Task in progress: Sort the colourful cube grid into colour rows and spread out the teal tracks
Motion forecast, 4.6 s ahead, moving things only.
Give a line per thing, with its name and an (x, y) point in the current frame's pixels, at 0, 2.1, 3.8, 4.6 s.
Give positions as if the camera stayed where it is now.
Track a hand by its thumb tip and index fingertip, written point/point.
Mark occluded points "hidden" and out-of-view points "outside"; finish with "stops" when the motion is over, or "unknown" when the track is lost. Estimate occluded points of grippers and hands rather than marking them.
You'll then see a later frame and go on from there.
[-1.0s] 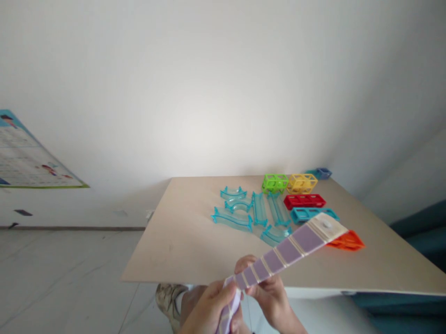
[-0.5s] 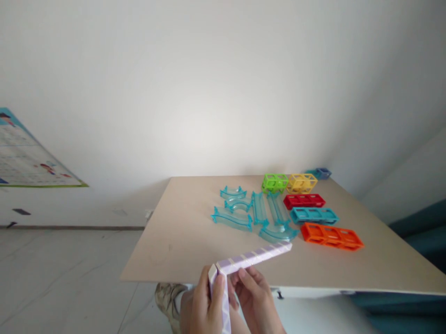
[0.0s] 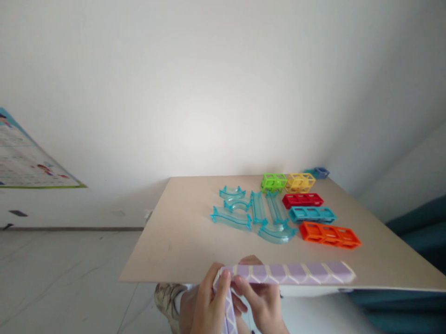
purple and white snake puzzle: (254, 275) (224, 306) (216, 296) (221, 288)
left hand: (229, 270)/(230, 285) (217, 291)/(221, 283) (217, 276)/(219, 266) (236, 307)/(230, 284)

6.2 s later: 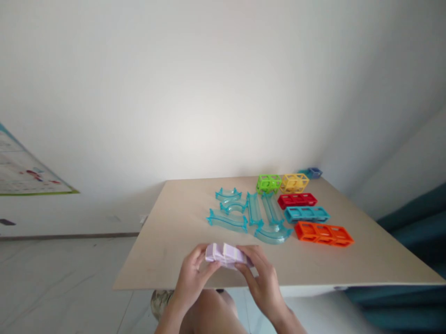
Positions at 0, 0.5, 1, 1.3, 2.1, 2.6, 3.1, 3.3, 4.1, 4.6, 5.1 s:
purple and white snake puzzle: (226, 255) (231, 251) (229, 250) (237, 249) (236, 250) (235, 248) (231, 247) stops
wavy teal track: (227, 223) (227, 223) (227, 223) (227, 223) (227, 223) (227, 223) (227, 223) (227, 223) (216, 208) (209, 198) (202, 192)
wavy teal track: (227, 221) (227, 221) (227, 221) (227, 221) (227, 221) (227, 221) (227, 221) (227, 221) (220, 207) (223, 199) (221, 201)
left hand: (220, 261)/(216, 250) (221, 241)/(226, 236) (221, 250)/(225, 234) (224, 250)/(229, 237) (232, 262)/(236, 241) (226, 258)/(238, 249) (212, 242)/(211, 230) (212, 230)/(213, 216) (215, 211)/(211, 207) (209, 199)/(215, 203) (204, 196)/(201, 193)
right hand: (239, 263)/(235, 251) (242, 252)/(239, 235) (237, 268)/(232, 243) (235, 274)/(223, 245) (279, 269)/(273, 258) (285, 270)/(276, 264) (294, 258)/(288, 251) (293, 246)/(288, 238) (231, 217)/(224, 208) (223, 209)/(219, 204) (223, 207)/(221, 202)

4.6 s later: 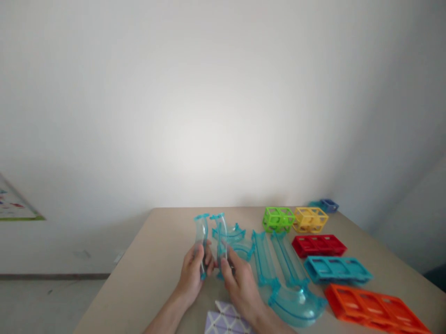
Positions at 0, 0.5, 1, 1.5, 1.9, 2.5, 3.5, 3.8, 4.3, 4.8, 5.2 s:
wavy teal track: (202, 241) (195, 229) (201, 226) (201, 225) (200, 223) (200, 223) (200, 223) (200, 223) (197, 223) hidden hidden
wavy teal track: (222, 241) (219, 244) (221, 241) (202, 220) (189, 228) (199, 223) hidden hidden hidden hidden hidden
small curved teal track: (232, 234) (232, 234) (232, 234) (232, 234) (232, 234) (228, 229) (213, 220) stops
small curved teal track: (241, 250) (241, 250) (241, 250) (241, 250) (241, 250) (241, 250) (194, 223) (183, 217) (190, 221) stops
left hand: (202, 243)/(210, 248) (197, 233)/(193, 228) (203, 234)/(202, 225) (201, 231)/(203, 225) (190, 225)/(187, 220) (214, 238)/(209, 221) unknown
right hand: (221, 259)/(216, 251) (222, 258)/(218, 247) (225, 251)/(221, 246) (202, 236)/(200, 241) (242, 233)/(229, 223) (234, 241)/(237, 229) (214, 226)/(217, 227) (214, 227)/(218, 229) (217, 231)/(219, 218) (213, 227)/(219, 224) (218, 223)/(218, 226)

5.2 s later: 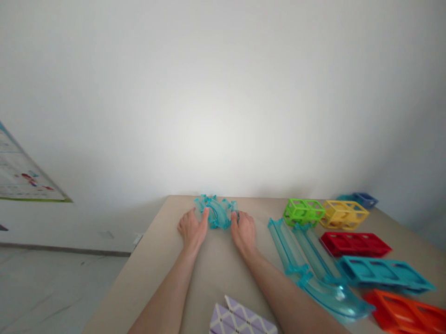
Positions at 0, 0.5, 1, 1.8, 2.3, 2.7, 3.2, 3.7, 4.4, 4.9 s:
small curved teal track: (206, 209) (214, 211) (215, 211) (219, 215) stops
straight teal track: (285, 247) (285, 247) (280, 244) (248, 204) (243, 199) (234, 202) (238, 208) (244, 212) hidden hidden
straight teal track: (316, 253) (316, 253) (300, 235) hidden hidden hidden (266, 213) stops
large curved teal track: (336, 300) (336, 300) (336, 300) (336, 300) (336, 300) (336, 300) (336, 300) (267, 248) (230, 197) (234, 203)
left hand: (208, 210)/(198, 208) (220, 220)/(208, 202) (219, 220)/(210, 203) (223, 225)/(216, 205) (227, 227)/(217, 203) (229, 229)/(217, 203) (228, 228)/(216, 201) stops
right hand: (235, 213)/(235, 216) (247, 215)/(255, 215) (277, 251)/(287, 233) (257, 209)/(258, 196) (247, 206)/(242, 199) (238, 210)/(232, 200) (235, 198)/(238, 196) (283, 263)/(270, 235) (233, 201)/(235, 203) (244, 197)/(245, 195)

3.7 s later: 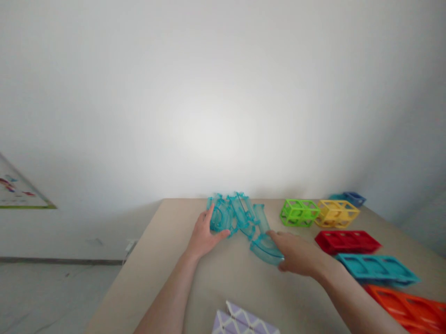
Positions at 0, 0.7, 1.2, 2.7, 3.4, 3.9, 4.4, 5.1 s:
purple and white snake puzzle: (243, 322) (243, 322) (243, 322) (243, 322) (243, 322) (243, 322) (243, 322) outside
large curved teal track: (268, 250) (231, 202) (234, 207) (233, 209) (232, 209) (232, 209) hidden hidden
left hand: (227, 231)/(213, 204) (228, 234)/(214, 205) (227, 232)/(213, 204) (225, 232)/(221, 210) (223, 230)/(215, 207) (222, 234)/(222, 210) (209, 228)/(208, 203) outside/(233, 300)
right hand: (283, 264)/(268, 237) (231, 204)/(233, 205) (242, 199)/(243, 198) (237, 216)/(235, 206) (242, 212)/(243, 202) (238, 215)/(237, 204) (254, 223)/(258, 204) outside/(271, 308)

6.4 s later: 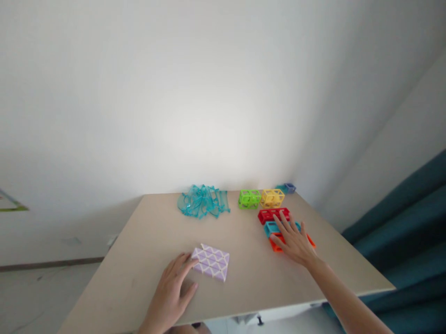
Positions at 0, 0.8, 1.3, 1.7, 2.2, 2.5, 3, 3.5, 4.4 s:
green cube frame block: (249, 199) (249, 199) (249, 199) (244, 199) (249, 227) (239, 236) (258, 243) (248, 248) (246, 251)
yellow cube frame block: (272, 198) (272, 198) (272, 198) (267, 195) (256, 203) (246, 205) (250, 215) (243, 222) (233, 225)
red cube frame row: (274, 215) (270, 214) (273, 213) (273, 213) (273, 213) (273, 213) (273, 213) (276, 216) (252, 215)
light blue cube frame row: (280, 228) (275, 224) (283, 224) (283, 224) (283, 224) (283, 224) (283, 224) (284, 225) (261, 223)
orange cube frame row: (292, 241) (285, 235) (293, 238) (293, 238) (293, 238) (293, 238) (293, 238) (295, 238) (273, 232)
right hand: (273, 235)/(275, 217) (266, 229)/(266, 214) (265, 203)/(267, 191) (248, 197)/(250, 189) (246, 214)/(245, 212) (234, 220)/(234, 221) (260, 230)/(247, 216) (269, 223)/(265, 213) (250, 232)/(246, 220)

